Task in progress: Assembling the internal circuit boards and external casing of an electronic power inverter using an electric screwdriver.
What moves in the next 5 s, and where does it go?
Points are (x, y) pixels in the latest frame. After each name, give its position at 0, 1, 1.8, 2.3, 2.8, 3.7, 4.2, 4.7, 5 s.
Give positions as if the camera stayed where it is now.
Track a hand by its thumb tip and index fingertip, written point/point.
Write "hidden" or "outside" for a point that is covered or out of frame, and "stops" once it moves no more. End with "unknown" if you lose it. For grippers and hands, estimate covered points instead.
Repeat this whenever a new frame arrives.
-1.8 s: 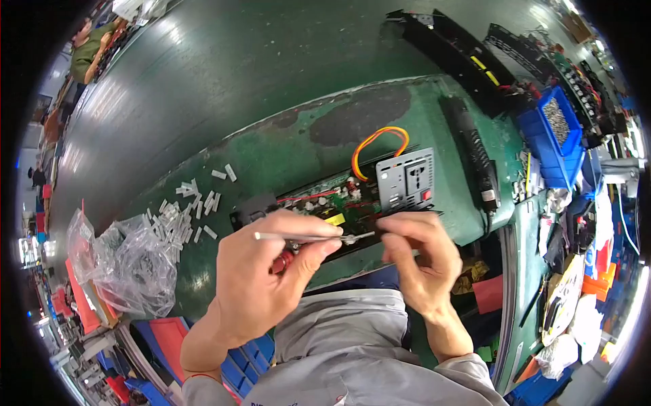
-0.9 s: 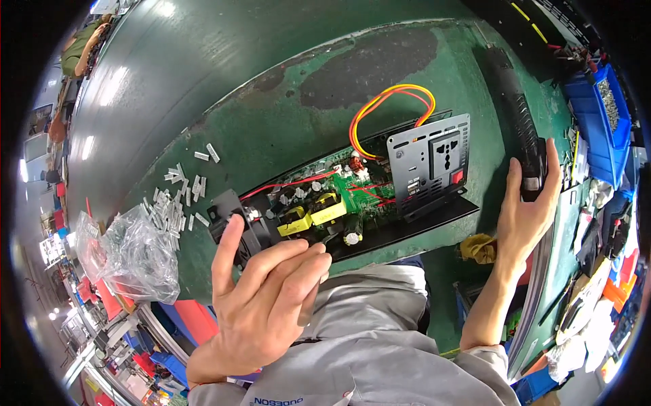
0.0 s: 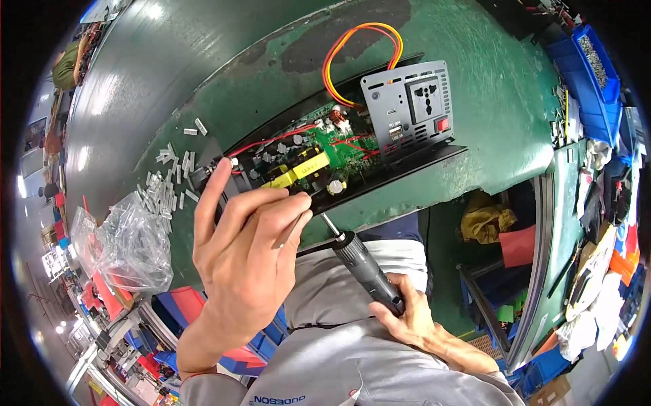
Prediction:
black electric screwdriver: (368, 272) (373, 277) (368, 278) (368, 281) (366, 283) (366, 286) (372, 282) (492, 249) (499, 101)
metal tweezers: (290, 233) hidden (202, 247) (227, 202) (224, 201) (233, 202) (235, 183) (200, 239) (158, 249)
left hand: (297, 215)/(297, 199) (297, 224)/(297, 211) (300, 244)/(303, 215) (295, 241)/(302, 207) (299, 236)/(305, 204) (303, 238)/(308, 210) (306, 229)/(306, 211) (320, 266)/(318, 238) (222, 276)/(217, 259)
right hand: (370, 306)/(383, 281) (412, 287)/(371, 296) (384, 305)/(370, 302) (411, 284)/(357, 304) (402, 287)/(354, 305) (395, 287)/(347, 306) (396, 289)/(364, 302) (461, 293)/(469, 256) (524, 160)/(541, 117)

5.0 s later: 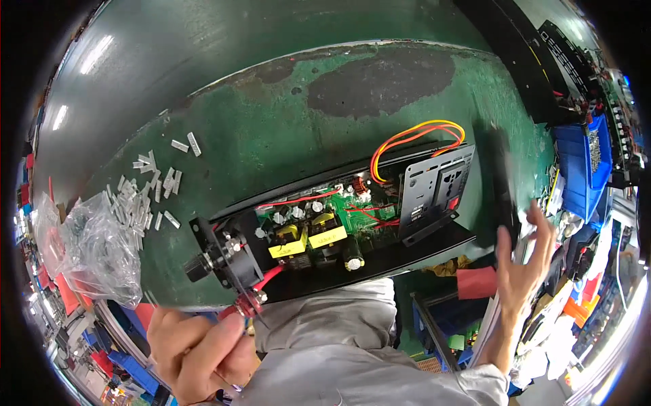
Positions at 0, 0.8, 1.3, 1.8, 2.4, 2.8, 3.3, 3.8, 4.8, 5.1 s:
metal tweezers: (155, 302) (238, 318) (235, 317) (154, 237) (132, 243) (121, 238) (135, 234) (137, 242) hidden hidden
open black inverter chassis with circuit board: (329, 229) (343, 213) (320, 226) (333, 223) stops
inverter end panel with socket: (436, 191) (472, 172) (483, 169) stops
crumpled clear plastic bag: (102, 252) (102, 252) (102, 252) (102, 252) (121, 237) (112, 229) (101, 256) stops
clear zip bag with red strip: (49, 233) (49, 233) (49, 233) (49, 233) (49, 233) (49, 233) (49, 233) (49, 233) (61, 260) (72, 255)
left hand: (229, 333)/(226, 320) (258, 286)/(235, 265) (260, 294)/(223, 273) (156, 232)/(151, 227) (134, 241)/(128, 237) (120, 241)/(116, 234) (135, 231)/(124, 219) (142, 243)/(132, 231) (65, 243)/(61, 240) (79, 223)/(75, 228)
right hand: (506, 233)/(532, 203) (495, 152)/(477, 128) (495, 206)/(491, 185) (457, 265)/(458, 251) (416, 273)/(414, 265) (415, 283)/(410, 279) (386, 295)/(377, 295) (383, 291)/(374, 290) (355, 302)/(350, 294) (357, 297)/(354, 288)

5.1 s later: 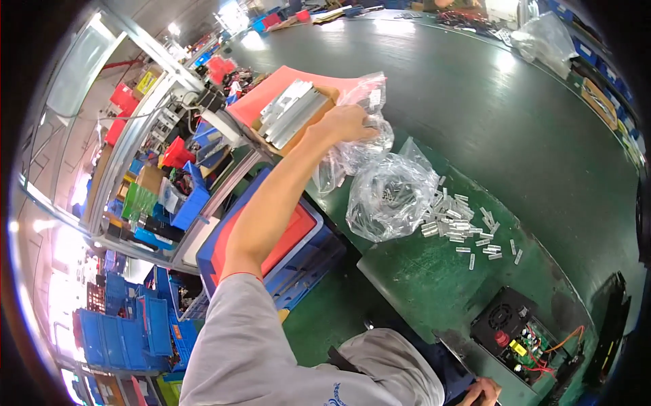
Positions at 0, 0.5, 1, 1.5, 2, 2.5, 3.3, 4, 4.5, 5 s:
black electric screwdriver: (566, 376) (566, 376) (566, 376) (566, 376) (566, 376) (566, 376) (566, 376) (555, 387) outside outside
metal tweezers: hidden hidden hidden (429, 257) (448, 372) (497, 388) (521, 362) (513, 355) (510, 357) (510, 363)
clear zip bag with red strip: (358, 137) (369, 124) (382, 110) stops
small metal clamp strip: hidden hidden hidden hidden hidden (498, 404) (517, 391) (521, 367) stops
right hand: (476, 387)/(481, 381) (453, 388)/(461, 379) (447, 385)/(458, 376) (443, 384)/(447, 378) (445, 384)/(465, 373) (501, 405)/(500, 402) (510, 394)/(508, 387) (525, 405)/(549, 405) outside outside

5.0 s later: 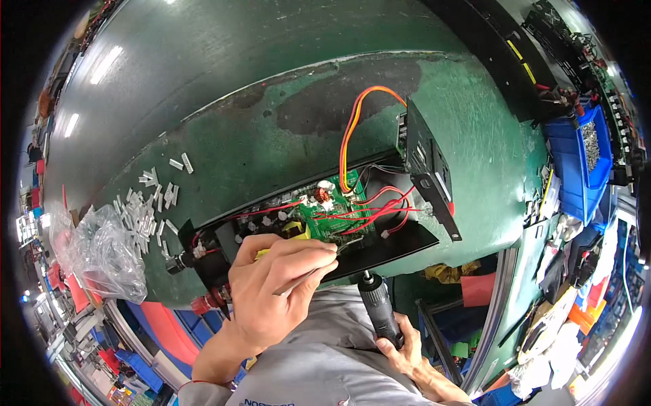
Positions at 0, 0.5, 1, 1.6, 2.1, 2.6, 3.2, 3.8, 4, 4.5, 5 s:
metal tweezers: (305, 274) (320, 277) (324, 273) (324, 271) (309, 272) (318, 279) (329, 282) (328, 287) (333, 284) (345, 281) (356, 278)
open black inverter chassis with circuit board: (300, 225) (304, 227) (304, 227) (309, 225) (302, 228) (304, 228) (303, 231) (305, 233) (313, 226) (328, 238) (297, 233)
small metal clamp strip: (354, 243) (358, 240) (363, 239) (365, 237) (350, 245) (357, 242) (361, 241) (362, 242) (369, 238) hidden hidden
left hand: (326, 262)/(325, 257) (335, 261)/(339, 251) (342, 255)/(343, 250) (342, 254)/(343, 249) (317, 266)/(319, 262) (334, 260)/(337, 253) (340, 263)/(346, 250) (339, 266)/(350, 254) (344, 263)/(356, 255) (311, 289)/(318, 287) (344, 266)/(350, 252)
right hand: (369, 342)/(382, 317) (388, 339)/(384, 314) (406, 339)/(386, 312) (416, 336)/(388, 315) (401, 329)/(380, 308) (418, 328)/(384, 315) (415, 333)/(384, 315) (406, 338)/(382, 308) (407, 337)/(384, 308) (369, 333)/(373, 307) (369, 336)/(371, 314)

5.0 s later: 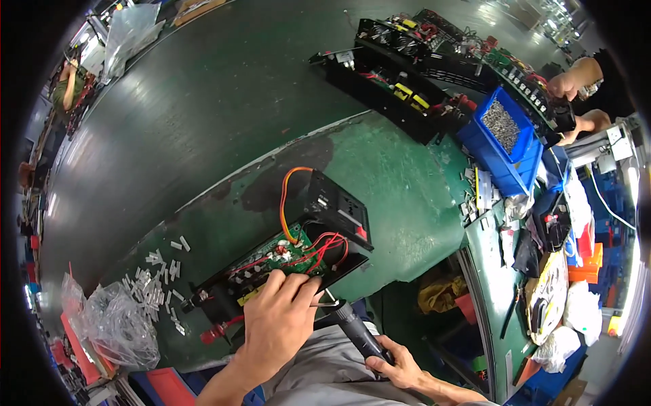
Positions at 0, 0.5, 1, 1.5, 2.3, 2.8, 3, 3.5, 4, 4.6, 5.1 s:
black electric screwdriver: (362, 338) (369, 339) (367, 342) (370, 343) (430, 310) (420, 188) (402, 195) (413, 204) stops
metal tweezers: (323, 304) (328, 307) (331, 311) (340, 313) (341, 339) (175, 317) (177, 316) (176, 315) (177, 314) (179, 324) (173, 313)
circuit board assembly with fans: (412, 36) (412, 36) (412, 36) (412, 36) (412, 36) (412, 36) (412, 36) (412, 36) (329, 30) (346, 26) (407, 13)
left hand: (313, 298)/(313, 284) (315, 299)/(318, 278) (308, 304)/(313, 277) (313, 305)/(323, 276) (333, 319)/(324, 306) (172, 316)/(165, 308) (179, 315)/(169, 308) (179, 312)/(170, 306) (177, 304)/(173, 302) (180, 312)/(174, 309) (172, 301)/(171, 302)
right hand: (362, 362)/(362, 346) (374, 361)/(365, 350) (381, 355)/(366, 357) (389, 335)/(347, 356) (430, 337)/(415, 317) (446, 219)/(449, 198) (413, 235)/(410, 217) (399, 253)/(389, 242) (364, 61)/(367, 50) (330, 55)/(345, 44) (407, 24)/(409, 16)

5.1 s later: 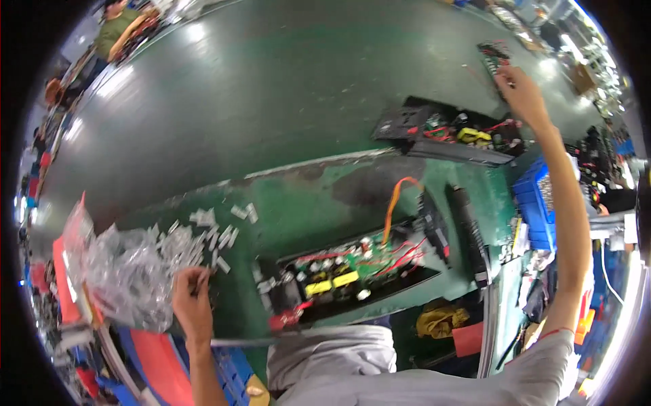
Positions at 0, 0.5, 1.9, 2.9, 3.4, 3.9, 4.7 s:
metal tweezers: (196, 287) (324, 394) (337, 302) (345, 291) (353, 298) (358, 310) (358, 311)
circuit board assembly with fans: (496, 66) (505, 86) (505, 86) (505, 86) (505, 86) hidden hidden
small metal clamp strip: hidden hidden (377, 303) (391, 298) (381, 287) (377, 285) (374, 282)
left hand: (199, 274)/(197, 275) (334, 357)/(334, 346) (347, 306)/(343, 292) (361, 305)/(353, 285) (358, 300)/(357, 288) (360, 302)/(367, 293) (360, 300)/(367, 289)
right hand: (495, 77)/(498, 70) (351, 368)/(344, 355) (383, 312)/(384, 300) (396, 298)/(392, 286) (377, 304)/(387, 301) (358, 304)/(374, 310) (400, 308)/(412, 310)

